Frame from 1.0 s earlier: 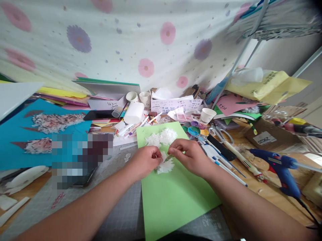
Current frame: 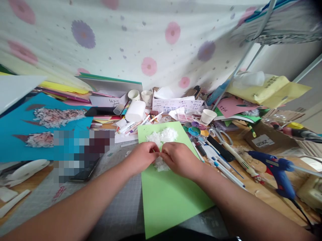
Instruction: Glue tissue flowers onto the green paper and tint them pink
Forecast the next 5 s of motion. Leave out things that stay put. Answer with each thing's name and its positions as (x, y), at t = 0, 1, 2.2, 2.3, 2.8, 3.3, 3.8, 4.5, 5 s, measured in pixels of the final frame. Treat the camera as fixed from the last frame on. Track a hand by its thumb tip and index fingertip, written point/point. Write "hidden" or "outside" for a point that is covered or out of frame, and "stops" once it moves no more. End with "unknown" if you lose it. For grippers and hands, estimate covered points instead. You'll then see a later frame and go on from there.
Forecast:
small thin craft stick: (159, 155) hidden (163, 151) (163, 151) (160, 149) (162, 148) (173, 148) (170, 151) (165, 148)
left hand: (159, 154)/(159, 156) (159, 154)/(158, 157) (156, 155)/(158, 158) (155, 155)/(158, 158) (152, 153)/(157, 155) (152, 154)/(157, 156) (148, 158)/(152, 161) (149, 158)/(155, 162) (146, 158)/(150, 160)
right hand: (162, 153)/(166, 158) (166, 150)/(171, 158) (164, 143)/(168, 149) (164, 144)/(168, 150) (160, 141)/(166, 146) (162, 141)/(169, 146) (174, 137)/(182, 145) (168, 143)/(174, 150) (167, 138)/(172, 146)

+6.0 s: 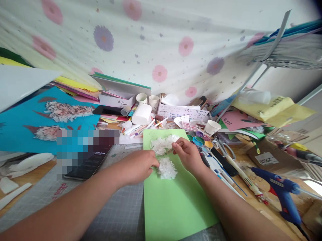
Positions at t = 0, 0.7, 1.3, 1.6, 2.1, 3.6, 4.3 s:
green paper sheet with white tissue flowers: (174, 184) (174, 184) (174, 184) (174, 184) (174, 184) (174, 184) (171, 174)
small thin craft stick: (170, 152) (162, 162) (171, 152) (171, 154) (168, 155) (184, 143) (195, 141)
left hand: (148, 170)/(155, 175) (149, 167)/(157, 170) (150, 169)/(156, 173) (151, 171)/(159, 173) (153, 172)/(160, 174) (163, 166)/(167, 161) (180, 231)/(186, 215)
right hand: (172, 143)/(175, 151) (163, 155)/(166, 160) (175, 144)/(178, 151) (174, 145)/(178, 153) (171, 147)/(177, 153) (191, 135)/(196, 143) (199, 134)/(194, 134)

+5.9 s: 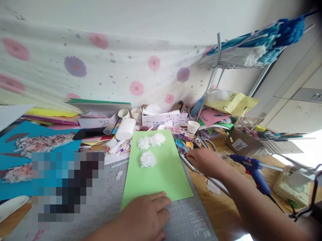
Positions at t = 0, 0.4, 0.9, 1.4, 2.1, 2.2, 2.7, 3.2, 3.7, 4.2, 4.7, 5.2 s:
blue hot glue gun: (251, 165) (251, 165) (256, 164) (195, 192) (190, 195) (189, 195) (192, 194) (194, 191) (196, 189) (195, 188) (192, 191) (194, 188)
left hand: (162, 240)/(168, 219) (156, 233)/(166, 224) unknown
right hand: (190, 156)/(193, 164) (234, 174)/(232, 173) (254, 170)/(259, 173) (194, 203)/(195, 205) (192, 204)/(192, 207) (194, 204)/(192, 207) (195, 203)/(192, 205) (194, 201)/(194, 204) (192, 198)/(193, 202) (193, 198)/(194, 201) (191, 199)/(187, 199) (192, 197)/(188, 197)

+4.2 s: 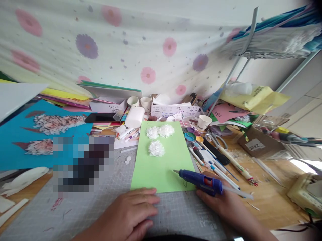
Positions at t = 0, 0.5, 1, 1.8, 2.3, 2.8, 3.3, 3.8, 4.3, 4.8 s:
right hand: (201, 191)/(202, 193) (200, 191)/(195, 191) (200, 189)/(196, 189) (201, 188)/(199, 188) (198, 191)/(196, 193) (203, 189)/(204, 196) (202, 185)/(205, 192) (202, 184)/(203, 192) (201, 185)/(202, 192) (202, 183)/(206, 192)

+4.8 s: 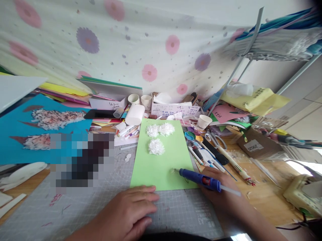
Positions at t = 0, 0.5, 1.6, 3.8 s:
blue hot glue gun: (202, 179) hidden (203, 186) (206, 183)

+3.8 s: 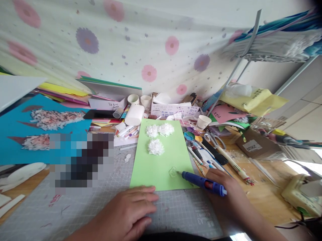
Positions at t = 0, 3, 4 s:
blue hot glue gun: (205, 183) (207, 186) (199, 167)
right hand: (204, 185)/(210, 191) (210, 187)/(213, 194) (212, 170)/(213, 175)

